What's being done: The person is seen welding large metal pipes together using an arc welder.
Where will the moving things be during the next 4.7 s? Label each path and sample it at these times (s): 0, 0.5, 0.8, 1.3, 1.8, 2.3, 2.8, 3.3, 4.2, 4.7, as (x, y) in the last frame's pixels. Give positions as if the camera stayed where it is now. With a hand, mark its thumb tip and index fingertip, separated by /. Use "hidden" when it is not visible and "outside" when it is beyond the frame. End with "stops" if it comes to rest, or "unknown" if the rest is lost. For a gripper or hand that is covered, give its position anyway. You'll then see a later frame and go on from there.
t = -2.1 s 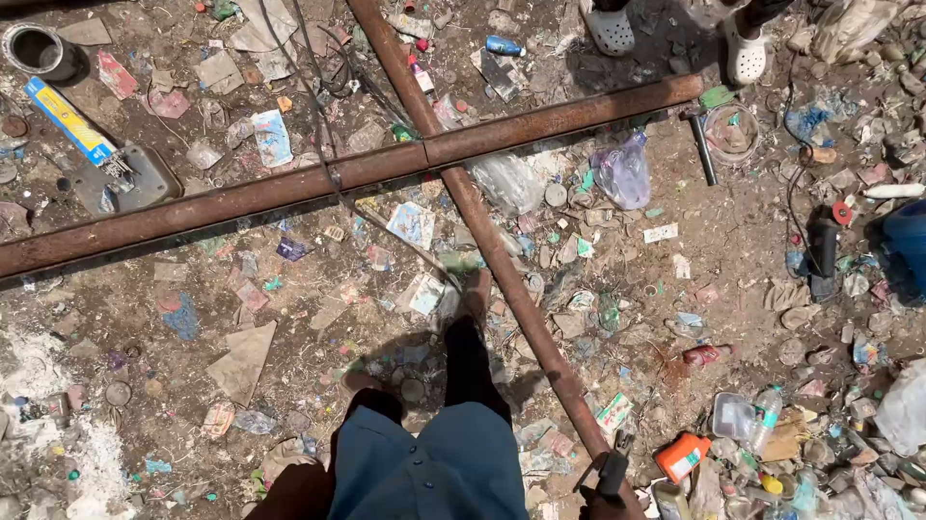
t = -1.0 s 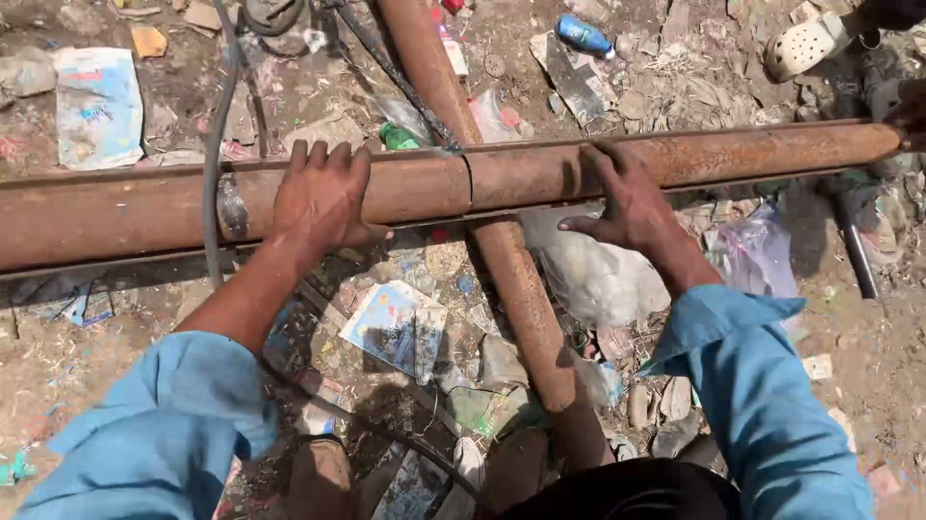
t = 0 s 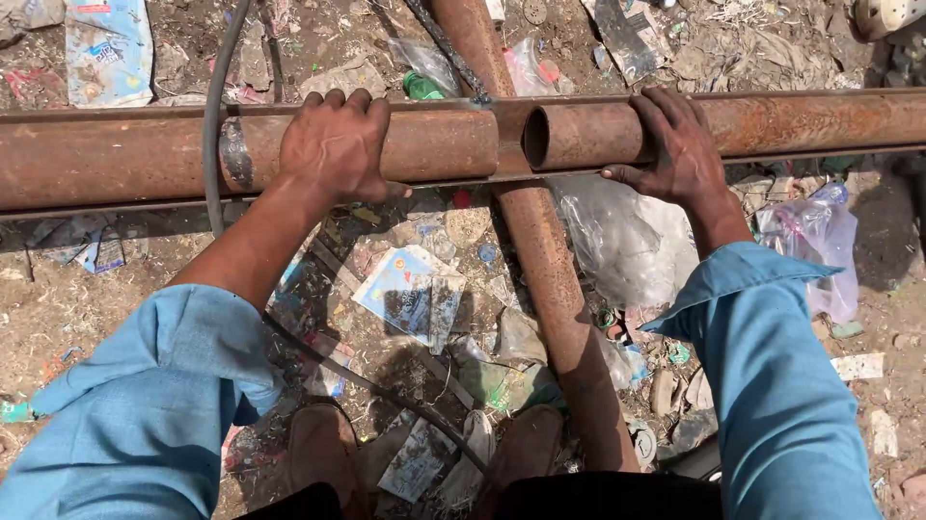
shorter rusty metal pipe: (745, 126) (751, 117) (732, 121) (679, 112) (660, 122) (688, 126) (667, 124) (683, 122) (677, 131) (720, 144)
long rusty metal pipe with weld seam: (239, 155) (249, 175) (253, 194) (241, 221) (266, 212) (262, 177) (263, 180) (267, 177) (276, 188) (283, 157)
left hand: (402, 200)/(371, 118) (393, 212)/(368, 117) (401, 223)/(360, 137) (376, 227)/(320, 151) (400, 212)/(356, 139) (440, 204)/(426, 109) (446, 199)/(422, 100) (441, 198)/(407, 151) (453, 145)/(391, 146) (442, 138)/(396, 149)
right hand: (606, 181)/(636, 94) (619, 185)/(645, 93) (613, 189)/(640, 105) (601, 163)/(631, 88) (578, 176)/(611, 112) (560, 190)/(568, 109) (553, 192)/(562, 104) (558, 185)/(562, 102) (564, 193)/(570, 113) (672, 316)/(697, 297)

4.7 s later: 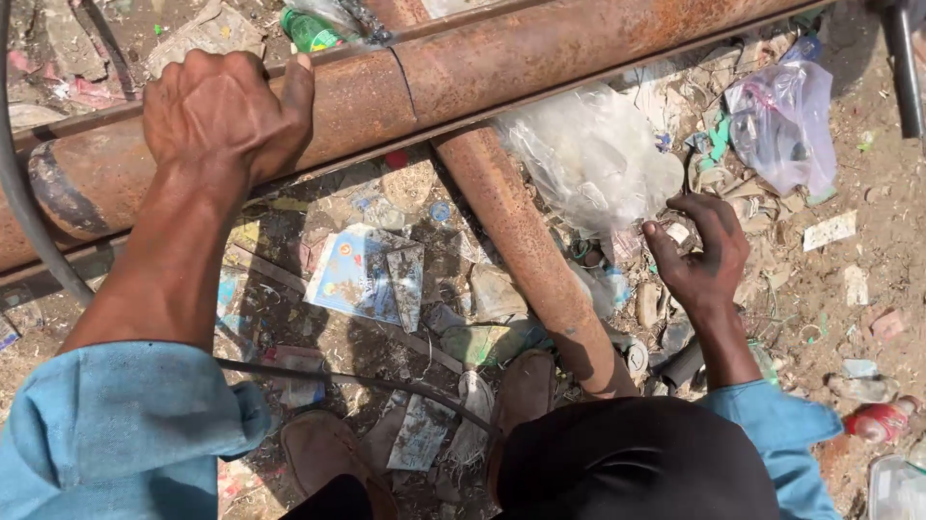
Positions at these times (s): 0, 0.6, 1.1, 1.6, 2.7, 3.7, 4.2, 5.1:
black welding electrode holder: (680, 364) (708, 353) (706, 278) (469, 209) (460, 201) (672, 221) (684, 230) (488, 179)
left hand: (301, 71)/(247, 99) (309, 57)/(258, 86) (248, 43)/(219, 75) (246, 31)/(228, 72) (246, 36)/(234, 70) (246, 32)/(218, 58) (256, 28)/(223, 68) (262, 44)/(245, 102)
right hand: (636, 235)/(661, 208) (679, 355)/(682, 374) (679, 316)/(715, 289) (498, 252)/(509, 190) (490, 243)/(499, 186) (648, 221)/(651, 222) (685, 242)/(662, 233) (489, 262)/(528, 141)

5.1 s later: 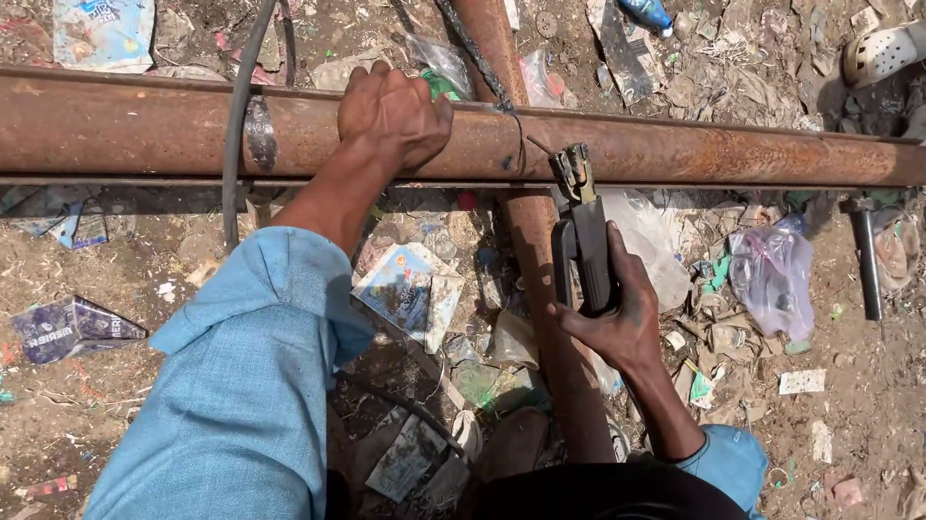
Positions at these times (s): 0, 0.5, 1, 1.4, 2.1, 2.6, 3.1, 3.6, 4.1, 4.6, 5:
black welding electrode holder: (584, 238) (583, 235) (580, 236) (581, 240) (606, 226) (575, 203) (574, 201) (575, 213) (578, 216) (533, 273) (538, 243)
left hand: (442, 93)/(402, 127) (447, 97)/(406, 121) (449, 98)/(408, 115) (449, 94)/(407, 119) (447, 95)/(404, 126) (450, 94)/(404, 133) (448, 95)/(406, 123) (451, 100)/(404, 140) (449, 98)/(405, 129) (442, 90)/(400, 111) (437, 88)/(393, 89)
right hand: (555, 309)/(616, 222) (553, 305)/(609, 220) (552, 306)/(608, 222) (555, 307)/(609, 224) (572, 291)/(635, 208) (536, 272)/(602, 188) (532, 271)/(600, 187) (531, 279)/(597, 199) (534, 285)/(607, 206) (555, 321)/(556, 266) (560, 285)/(556, 233)

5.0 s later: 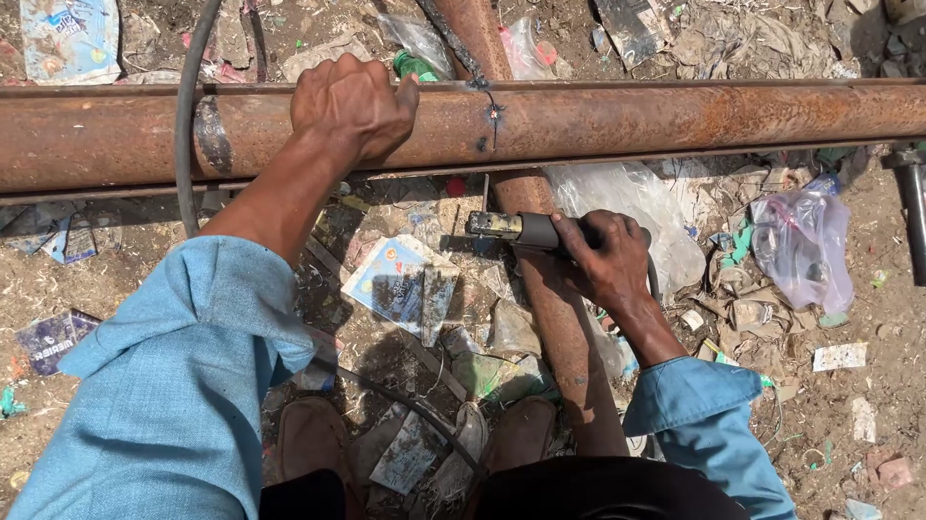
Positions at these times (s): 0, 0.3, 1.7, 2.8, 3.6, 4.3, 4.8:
black welding electrode holder: (538, 231) (536, 220) (630, 108) (586, 132) (781, 382) (707, 398) (686, 429)
left hand: (412, 79)/(372, 84) (415, 79)/(373, 86) (414, 84)/(379, 127) (418, 105)/(379, 140) (411, 88)/(379, 109) unknown
right hand: (566, 273)/(554, 221) (563, 259)/(552, 211) (653, 161)/(659, 70) (621, 189)/(596, 112) (810, 409)/(793, 351) (692, 387)/(700, 409) (670, 425)/(670, 424)

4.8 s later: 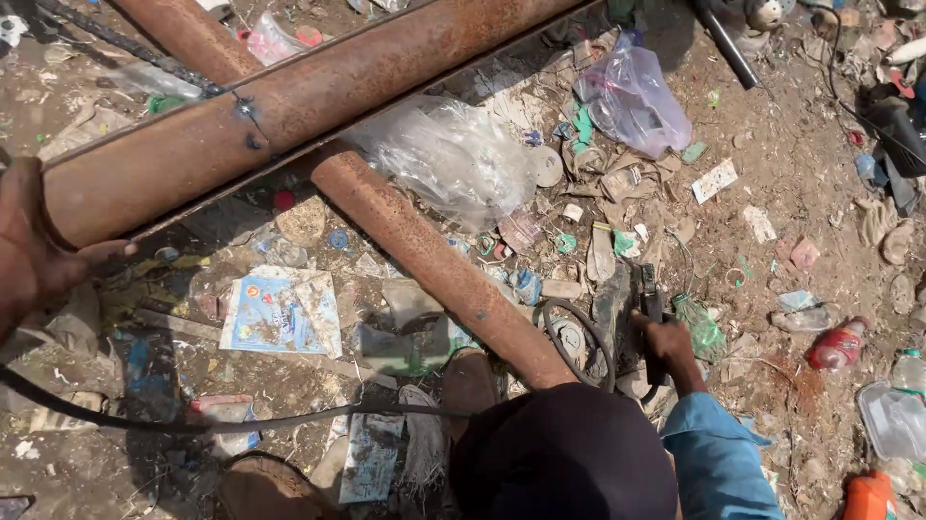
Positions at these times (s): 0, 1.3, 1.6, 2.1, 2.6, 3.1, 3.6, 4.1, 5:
black welding electrode holder: (651, 318) hidden hidden hidden (612, 279) (682, 293) (651, 277) (617, 351) (617, 351)
shorter rusty metal pipe: hidden outside outside outside (436, 41) (555, 21) (514, 20) (556, 36) (521, 29)
long rusty metal pipe with weld seam: hidden (70, 214) (71, 213) (64, 211) outside (172, 203) (195, 165) outside outside
right hand: (637, 323)/(638, 321) (686, 165)/(612, 147) (457, 84)/outside (534, 124)/(573, 43) unknown

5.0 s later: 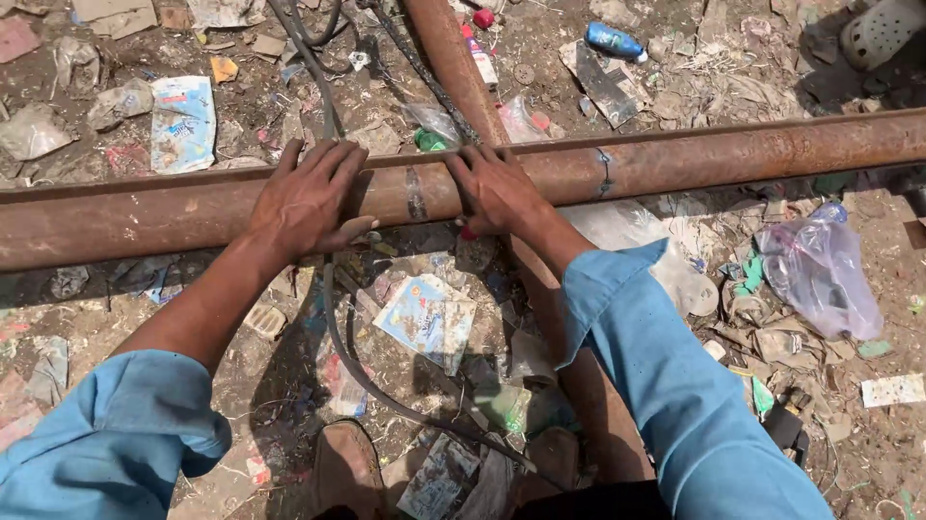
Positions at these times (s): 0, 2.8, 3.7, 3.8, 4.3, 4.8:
shorter rusty metal pipe: (781, 150) (841, 175) (860, 174) (862, 179) (859, 180) (877, 177)
long rusty metal pipe with weld seam: (304, 204) (404, 227) stops
right hand: (477, 235)/(457, 161) (453, 265)/(436, 188) (440, 281)/(432, 199) (442, 280)/(433, 197) (438, 277)/(439, 192) (442, 273)/(441, 197)

